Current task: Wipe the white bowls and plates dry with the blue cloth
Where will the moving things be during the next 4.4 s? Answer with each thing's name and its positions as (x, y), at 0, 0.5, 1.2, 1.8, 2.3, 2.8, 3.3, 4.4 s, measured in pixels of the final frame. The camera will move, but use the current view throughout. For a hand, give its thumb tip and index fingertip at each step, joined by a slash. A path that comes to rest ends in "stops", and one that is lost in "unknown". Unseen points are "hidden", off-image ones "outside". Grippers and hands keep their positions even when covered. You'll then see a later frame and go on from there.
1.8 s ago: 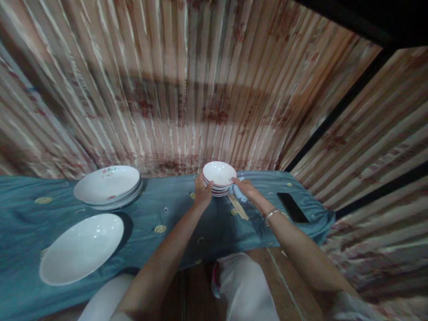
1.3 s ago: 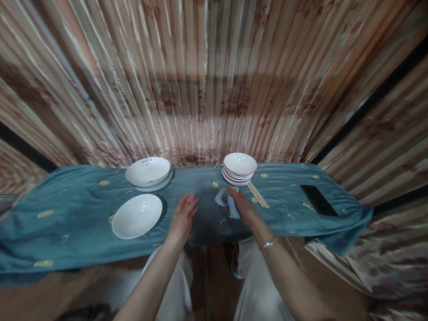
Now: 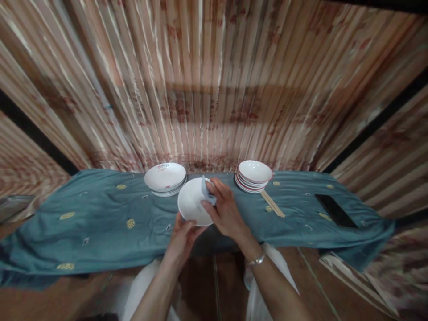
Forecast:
white bowl with red flowers: (197, 202) (219, 204) (220, 210) (216, 203) (223, 209) (225, 212) (225, 210) (214, 205)
blue cloth: (207, 191) (212, 204) (222, 189) (213, 213) (213, 197) (221, 195) (220, 193) (218, 203)
left hand: (198, 221)/(189, 207) (212, 217)/(206, 205) (216, 221)/(208, 208) (211, 218)/(202, 204) (216, 219)/(210, 206) (218, 223)/(211, 208) (217, 221)/(213, 207) (209, 214)/(201, 202)
right hand: (205, 203)/(207, 184) (221, 214)/(211, 204) (218, 201)/(214, 199) (211, 218)/(208, 221) (216, 205)/(210, 193) (225, 196)/(224, 190) (219, 198)/(218, 190) (217, 216)/(215, 218)

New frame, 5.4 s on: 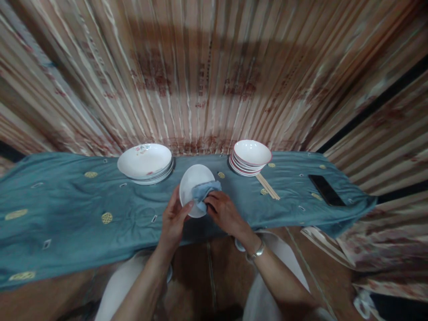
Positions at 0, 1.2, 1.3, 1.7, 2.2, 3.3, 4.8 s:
white bowl with red flowers: (197, 190) (213, 210) (213, 208) (206, 198) (194, 188) (202, 195) (200, 192)
blue cloth: (205, 193) (208, 181) (209, 181) (216, 181) (205, 207) (218, 193) (201, 188)
left hand: (194, 202)/(182, 184) (205, 213)/(200, 195) (206, 213)/(200, 195) (200, 207)/(192, 190) (192, 202)/(177, 182) (197, 206)/(191, 194) (194, 202)/(194, 192)
right hand: (209, 206)/(202, 206) (211, 185)/(205, 176) (213, 184)/(207, 175) (219, 181)/(215, 181) (203, 198)/(203, 206) (217, 187)/(216, 194) (208, 197)/(204, 188)

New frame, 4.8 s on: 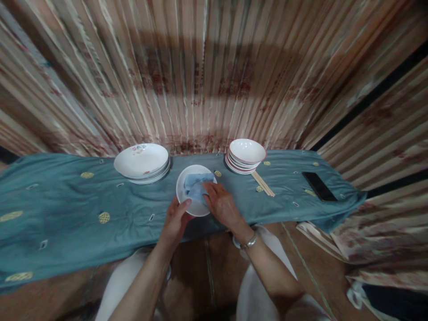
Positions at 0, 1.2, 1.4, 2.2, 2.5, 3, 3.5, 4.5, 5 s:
white bowl with red flowers: (197, 190) (199, 193) (200, 193) (205, 195) (205, 196) (201, 194) (208, 195) (210, 201) (205, 203)
blue cloth: (197, 186) (200, 191) (205, 178) (192, 202) (192, 205) (200, 201) (200, 188) (217, 178) (225, 172)
left hand: (191, 199)/(190, 191) (196, 203)/(190, 193) (198, 203)/(193, 190) (201, 207)/(195, 199) (194, 206)/(197, 200) (194, 203)/(186, 189) (201, 204)/(194, 190) (181, 193)/(190, 192) (186, 198)/(193, 202)
right hand: (204, 195)/(200, 186) (203, 195)/(204, 196) (208, 187)/(206, 177) (198, 199)/(194, 205) (196, 210)/(195, 214) (205, 212)/(204, 215) (201, 196)/(197, 187) (227, 184)/(223, 182) (230, 175)/(226, 172)

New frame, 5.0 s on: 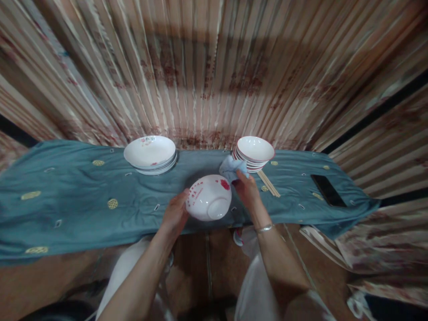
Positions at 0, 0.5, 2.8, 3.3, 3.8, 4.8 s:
white bowl with red flowers: (209, 197) hidden (216, 199) (216, 201) (205, 191) (195, 183)
blue cloth: (231, 169) (201, 188) hidden (220, 176) (205, 183) (217, 178)
right hand: (236, 171)/(232, 168) (196, 207)/(189, 190) unknown

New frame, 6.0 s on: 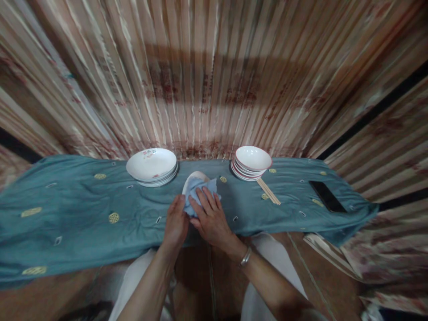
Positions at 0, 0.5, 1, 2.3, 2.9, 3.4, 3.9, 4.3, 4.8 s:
blue cloth: (200, 192) (207, 184) (214, 179) (209, 183) (208, 184) (207, 185) (203, 183) (201, 187) (195, 187)
left hand: (186, 197)/(186, 196) (193, 196)/(193, 196) (185, 188)/(190, 187) (183, 185)/(190, 181) (178, 185)/(183, 180) (180, 188)/(185, 186) (184, 194)/(186, 193) (182, 196)/(183, 197) (183, 197)/(185, 200)
right hand: (191, 219)/(187, 199) (208, 196)/(206, 180) (218, 186)/(214, 176) (206, 198)/(206, 179) (211, 200)/(206, 183) (204, 205)/(199, 186) (202, 200)/(197, 182) (193, 208)/(187, 188) (200, 197)/(191, 181)

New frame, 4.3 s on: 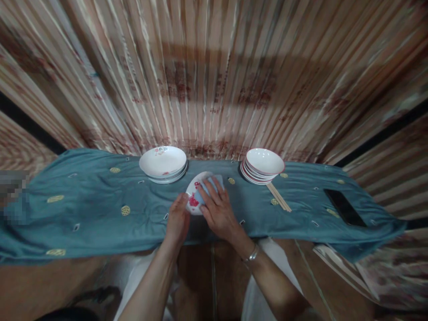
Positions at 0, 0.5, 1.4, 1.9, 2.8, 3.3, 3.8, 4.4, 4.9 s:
white bowl with red flowers: (201, 193) (203, 197) (199, 193) (194, 192) (198, 186) (208, 195) (215, 204) (215, 205) (208, 196)
blue cloth: (210, 187) (204, 187) (218, 186) (206, 204) (209, 204) (229, 191) (225, 187) (223, 188) (229, 187)
left hand: (191, 195)/(192, 196) (193, 197)/(194, 199) (182, 193)/(189, 184) (177, 193)/(184, 184) (177, 192)/(181, 181) (191, 194)/(194, 191) (203, 202)/(203, 201) (202, 201)/(204, 203) (194, 193)/(197, 191)
right hand: (202, 208)/(197, 188) (209, 197)/(201, 181) (218, 195)/(218, 180) (198, 218)/(212, 194) (197, 229)/(202, 204) (228, 205)/(231, 183) (210, 216)/(208, 190) (229, 198)/(220, 181) (227, 199)/(228, 180)

